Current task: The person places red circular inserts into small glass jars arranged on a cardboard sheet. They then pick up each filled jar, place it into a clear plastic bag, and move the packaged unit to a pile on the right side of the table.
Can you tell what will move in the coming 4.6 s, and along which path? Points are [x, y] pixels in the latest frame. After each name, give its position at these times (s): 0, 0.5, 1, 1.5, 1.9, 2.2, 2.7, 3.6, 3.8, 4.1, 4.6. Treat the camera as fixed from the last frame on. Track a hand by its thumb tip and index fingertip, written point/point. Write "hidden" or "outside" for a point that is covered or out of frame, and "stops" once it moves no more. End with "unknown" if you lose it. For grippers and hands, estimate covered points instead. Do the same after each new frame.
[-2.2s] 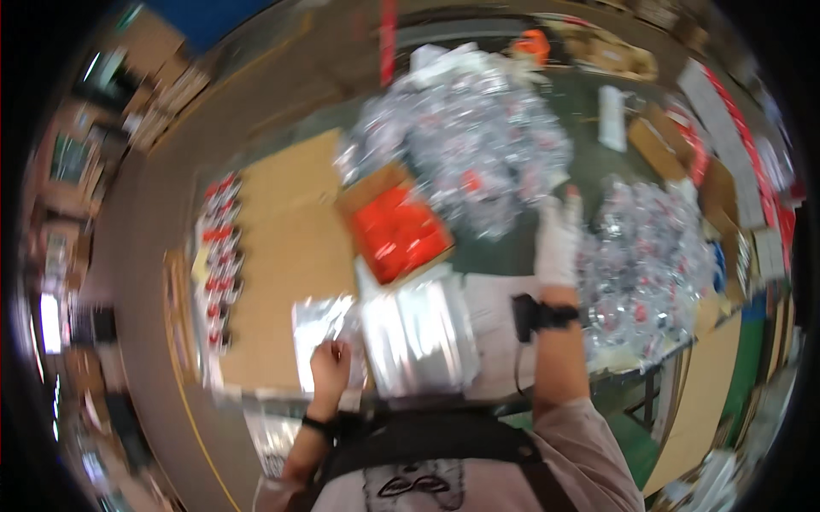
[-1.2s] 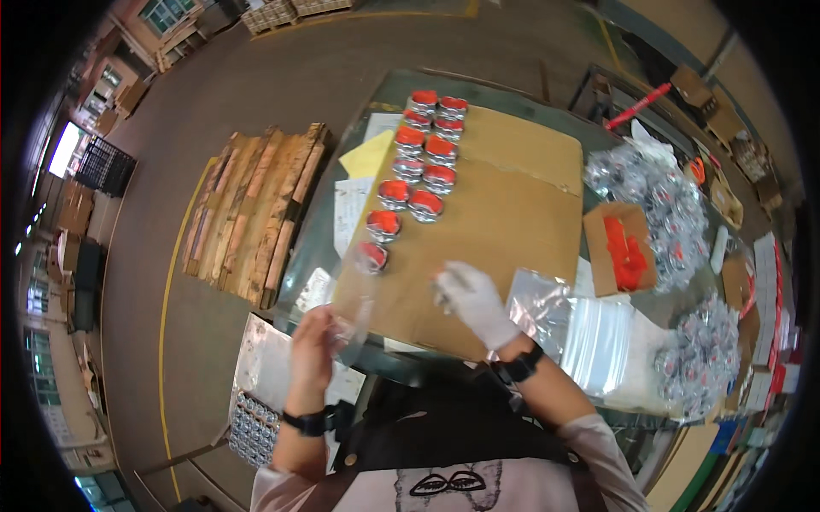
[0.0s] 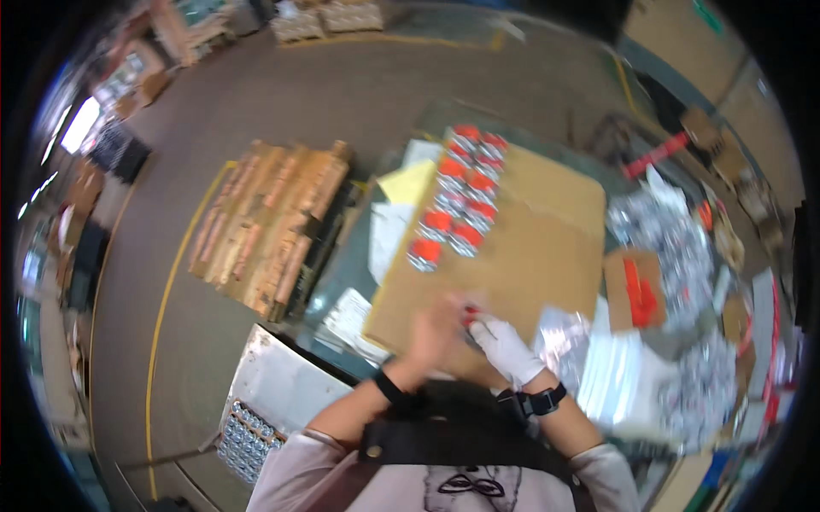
metal piston with red insert: [471, 320] [456, 326] [586, 368] [707, 369] hidden hidden hidden hidden hidden hidden hidden
metal piston with red insert: [424, 253] [424, 253] [424, 253] [424, 253] [424, 253] [424, 253] [465, 295] [451, 313] [441, 315] [418, 309] [720, 400]
clear plastic bag: [459, 311] [461, 323] [577, 366] [704, 368] hidden hidden hidden hidden hidden hidden hidden
clear plastic bag: hidden hidden hidden [543, 341] [547, 340] [325, 309] [426, 309] [450, 305] [442, 307] [416, 308] [722, 399]
left hand: [453, 316]/[461, 308] [449, 347]/[447, 342] [473, 315]/[473, 308] [554, 360]/[543, 356] [520, 338]/[519, 337] [315, 322]/[322, 319] [449, 320]/[452, 317] [438, 339]/[436, 330] [431, 338]/[430, 328] [369, 320]/[369, 308] [556, 364]/[550, 354]
right hand: [463, 334]/[468, 323] [465, 348]/[463, 337] [588, 374]/[584, 362] [695, 366]/[695, 365] [550, 349]/[544, 348] [418, 278]/[422, 276] [460, 306]/[467, 298] [449, 327]/[454, 308] [449, 327]/[444, 320] [441, 323]/[442, 321] [714, 394]/[714, 395]

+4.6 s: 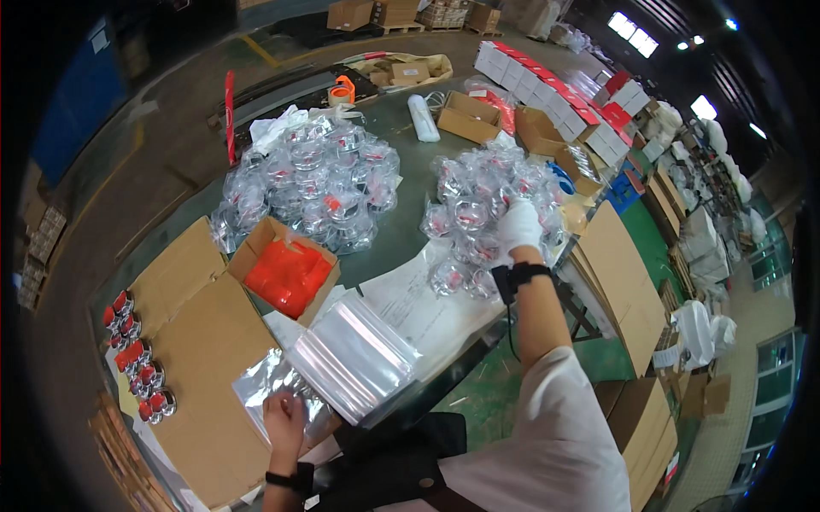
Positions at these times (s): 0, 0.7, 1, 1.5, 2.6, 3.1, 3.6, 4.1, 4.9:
metal piston with red insert: [163, 402] [163, 402] [165, 398] [205, 452] [216, 460] [220, 463] [212, 468] [509, 169] hidden
clear plastic bag: [279, 394] [234, 442] [167, 510] [208, 461] [213, 452] [223, 457] [211, 468] [509, 167] hidden
clear plastic bag: hidden hidden hidden hidden hidden hidden hidden [268, 398] [213, 443]
left hand: [296, 402]/[285, 400] [213, 465]/[217, 462] outside/[165, 511] [210, 451]/[215, 448] [234, 470]/[225, 461] [242, 463]/[229, 453] [204, 490]/[205, 479] [292, 399]/[290, 396] [209, 464]/[216, 460]
right hand: [498, 210]/[502, 209] [234, 421]/[241, 419] [171, 400]/[174, 395] [219, 455]/[215, 450] [232, 448]/[219, 448] [227, 460]/[222, 459] [218, 464]/[226, 458] [498, 179]/[499, 178] [221, 448]/[225, 445]

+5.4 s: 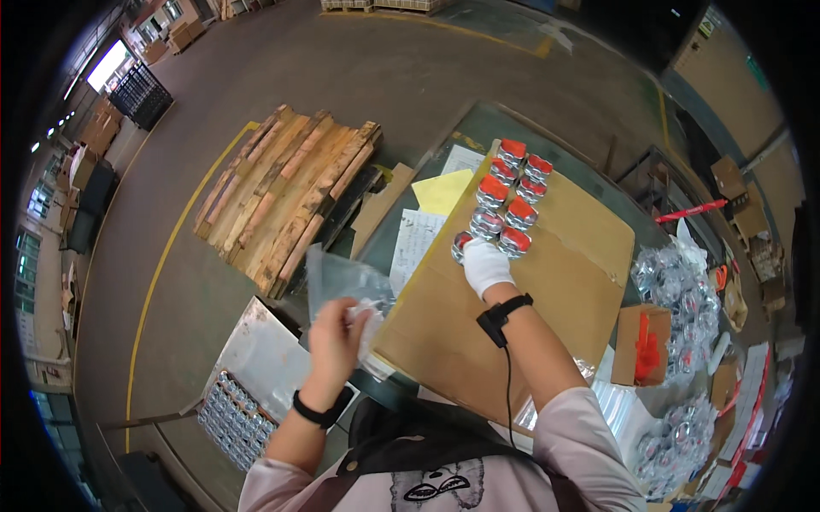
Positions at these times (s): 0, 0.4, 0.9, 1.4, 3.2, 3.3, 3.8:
metal piston with red insert: [464, 246] [484, 330] [483, 325] [473, 331] [613, 420] [670, 455] [722, 417]
clear plastic bag: [348, 297] [456, 331] [485, 324] [478, 330] [609, 415] [669, 451] [721, 415]
left hand: [364, 312]/[354, 308] [469, 330]/[468, 335] [484, 339]/[490, 324] [469, 359]/[464, 350] [444, 368]/[444, 356] [478, 377]/[474, 363] [516, 374]/[509, 351]
right hand: [470, 253]/[475, 252] [481, 349]/[484, 345] [489, 350]/[490, 336] [485, 357]/[479, 337] [608, 436]/[605, 428] [663, 460]/[665, 454] [723, 421]/[725, 417]

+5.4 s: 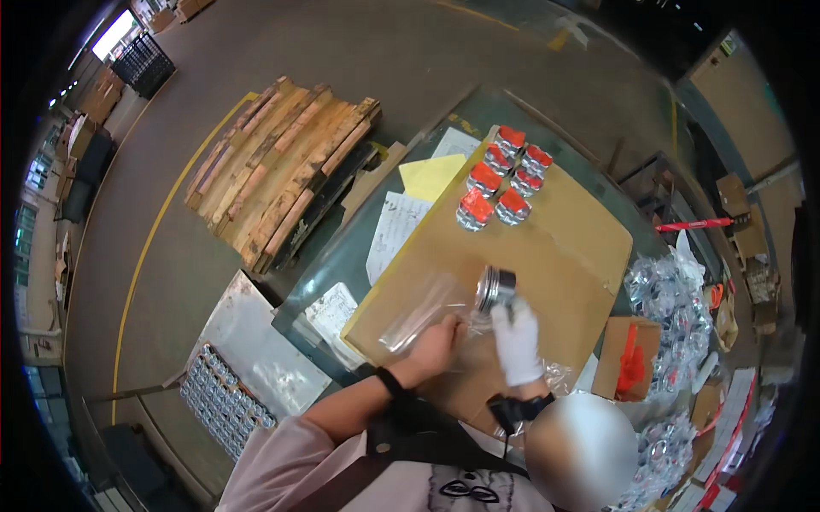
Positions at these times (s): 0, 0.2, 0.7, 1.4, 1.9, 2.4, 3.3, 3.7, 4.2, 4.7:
metal piston with red insert: [495, 289] [461, 337] [454, 339] [446, 332] [674, 465] [688, 458] hidden hidden hidden hidden
metal piston with red insert: [474, 212] [474, 212] [474, 212] [474, 212] [474, 212] [474, 212] [481, 208] [465, 309] [452, 314] [460, 343]
clear plastic bag: [425, 314] [436, 310] [459, 342] [446, 332] [675, 461] [689, 457] hidden hidden hidden hidden
clear plastic bag: [551, 381] [551, 381] [551, 381] [551, 381] [551, 381] [530, 388] [318, 280] [439, 301] [450, 316] [460, 347]
red paper insert: [477, 205] [477, 205] [477, 205] [477, 205] [477, 205] [477, 205] [483, 199] [496, 309] [499, 350] [499, 350]
left hand: [448, 325]/[442, 324] [452, 327]/[452, 323] [431, 324]/[443, 323] [441, 354]/[439, 337] [512, 392]/[513, 385] [524, 396]/[517, 388] [300, 311]/[301, 301] [450, 318]/[455, 318] [470, 359]/[478, 344] [438, 343]/[441, 328]
right hand: [496, 300]/[496, 296] [457, 359]/[463, 349] [472, 353]/[485, 330] [446, 340]/[447, 338] [671, 468]/[671, 462] [679, 460]/[680, 457] [473, 215]/[473, 214] [461, 327]/[473, 315] [451, 309]/[446, 315] [510, 329]/[528, 317]

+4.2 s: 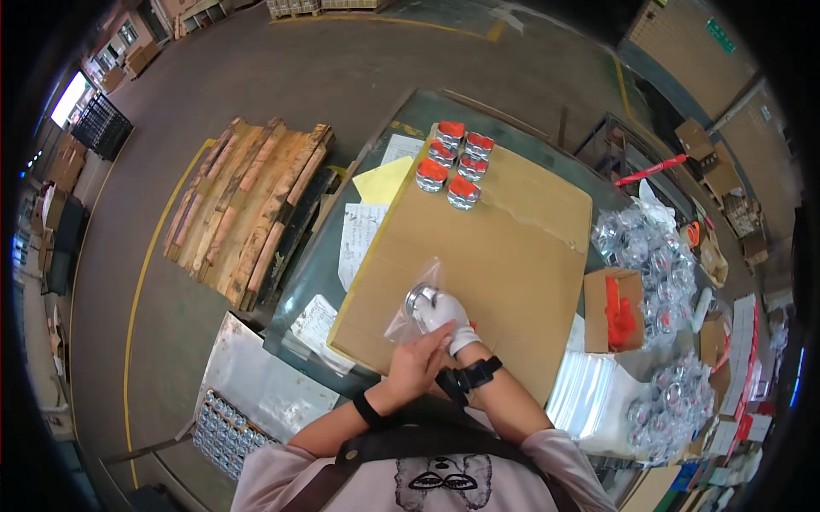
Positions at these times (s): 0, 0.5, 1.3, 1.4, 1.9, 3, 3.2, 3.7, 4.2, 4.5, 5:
metal piston with red insert: [422, 303] [431, 326] [425, 323] [423, 324] [429, 316] [431, 318] [424, 317] [549, 383] [708, 435] [692, 424] hidden
clear plastic bag: [418, 305] [433, 331] [443, 330] [436, 327] [434, 311] [430, 310] [424, 311] [547, 380] [708, 432] [692, 422] hidden
red paper insert: [471, 325] [471, 325] [500, 285] [463, 340] hidden hidden hidden hidden hidden hidden hidden
bunch of clear plastic bags: hidden hidden hidden hidden hidden hidden hidden [594, 399] [594, 399] [594, 399] [577, 396]
left hand: [445, 340]/[450, 324] [413, 332]/[413, 318] [438, 331]/[435, 323] [439, 329]/[438, 322] [441, 329]/[441, 311] [428, 348]/[435, 322] [418, 353]/[418, 326] [461, 347]/[460, 324] [544, 385]/[544, 374] [564, 376]/[562, 371] [576, 375]/[580, 353]
right hand: [421, 301]/[419, 308] [482, 306]/[499, 292] [490, 293]/[492, 283] [469, 330]/[470, 327] [434, 328]/[436, 324] [448, 327]/[441, 319] [437, 318]/[433, 315] [547, 389]/[534, 389] [701, 437]/[697, 439] [688, 426]/[690, 427] [598, 405]/[595, 398]

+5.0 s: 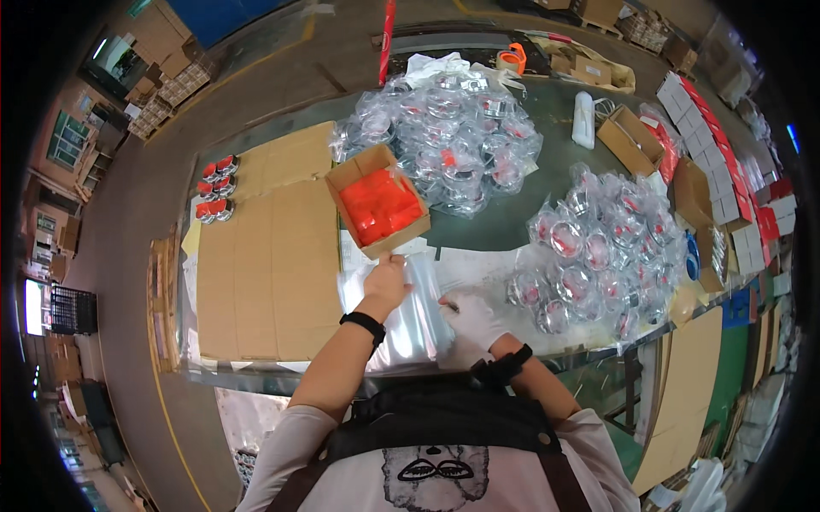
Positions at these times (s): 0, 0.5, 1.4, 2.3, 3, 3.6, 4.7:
bunch of clear plastic bags: [400, 311] [400, 320] [238, 348] [225, 346] [228, 316] [231, 323] [196, 310]
clear plastic bag: hidden hidden hidden hidden hidden [238, 319] [178, 269]
left hand: [408, 287]/[400, 262] [411, 310]/[402, 300] [260, 309]/[262, 308] [248, 315]/[252, 308] [238, 291]/[234, 285] [254, 312]/[252, 310] [185, 284]/[186, 276]
right hand: [444, 309]/[445, 302] [436, 330]/[445, 301] [222, 324]/[233, 325] [211, 318]/[222, 320] [271, 328]/[281, 329] [255, 297]/[258, 299] [235, 218]/[240, 213]

